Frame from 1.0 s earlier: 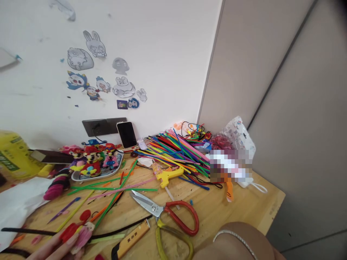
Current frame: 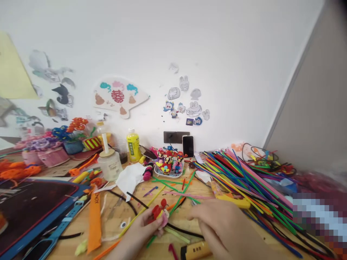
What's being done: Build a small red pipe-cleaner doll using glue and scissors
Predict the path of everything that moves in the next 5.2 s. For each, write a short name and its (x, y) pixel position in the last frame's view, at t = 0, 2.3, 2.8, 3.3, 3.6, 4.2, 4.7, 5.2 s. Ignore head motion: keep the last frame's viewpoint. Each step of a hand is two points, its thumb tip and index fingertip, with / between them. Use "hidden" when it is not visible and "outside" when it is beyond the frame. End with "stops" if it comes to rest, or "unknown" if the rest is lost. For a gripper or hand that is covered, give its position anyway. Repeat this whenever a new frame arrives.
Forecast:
small red pipe-cleaner doll: (160, 214) (158, 210) (157, 198) (165, 193) (163, 189) (163, 187) (165, 191) (166, 190)
long black pipe cleaner: (169, 225) hidden hidden hidden (192, 190) (199, 212) (192, 214) (190, 213)
left hand: (167, 217)/(167, 216) (165, 213)/(160, 206) (168, 201)/(161, 194) (173, 192)/(169, 191) (170, 190)/(165, 187) (171, 188)/(166, 185) (172, 192)/(167, 184) (173, 190)/(168, 186)

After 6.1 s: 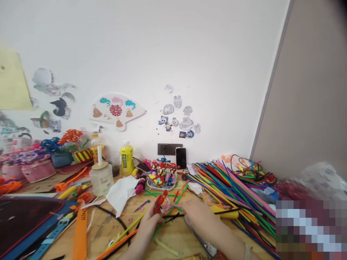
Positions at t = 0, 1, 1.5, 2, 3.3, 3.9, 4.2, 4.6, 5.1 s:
small red pipe-cleaner doll: (162, 203) (164, 204) (166, 207) (168, 208) (173, 211) (173, 209) (172, 208) (172, 209) (173, 212)
long black pipe cleaner: hidden (178, 210) (213, 213) (213, 218) (208, 187) (210, 189) (208, 191) (209, 192) (214, 187)
left hand: (162, 217)/(163, 197) (169, 209)/(165, 202) (168, 214)/(167, 202) (170, 216)/(171, 204) (173, 217)/(176, 207) (174, 218)/(176, 205) (171, 217)/(172, 204) (172, 218)/(174, 205) (171, 221)/(174, 207)

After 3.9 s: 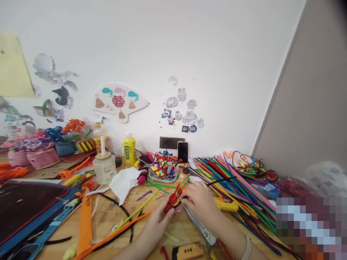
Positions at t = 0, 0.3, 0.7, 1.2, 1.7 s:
long black pipe cleaner: (211, 183) (210, 184) (211, 185) (216, 181) (219, 184)

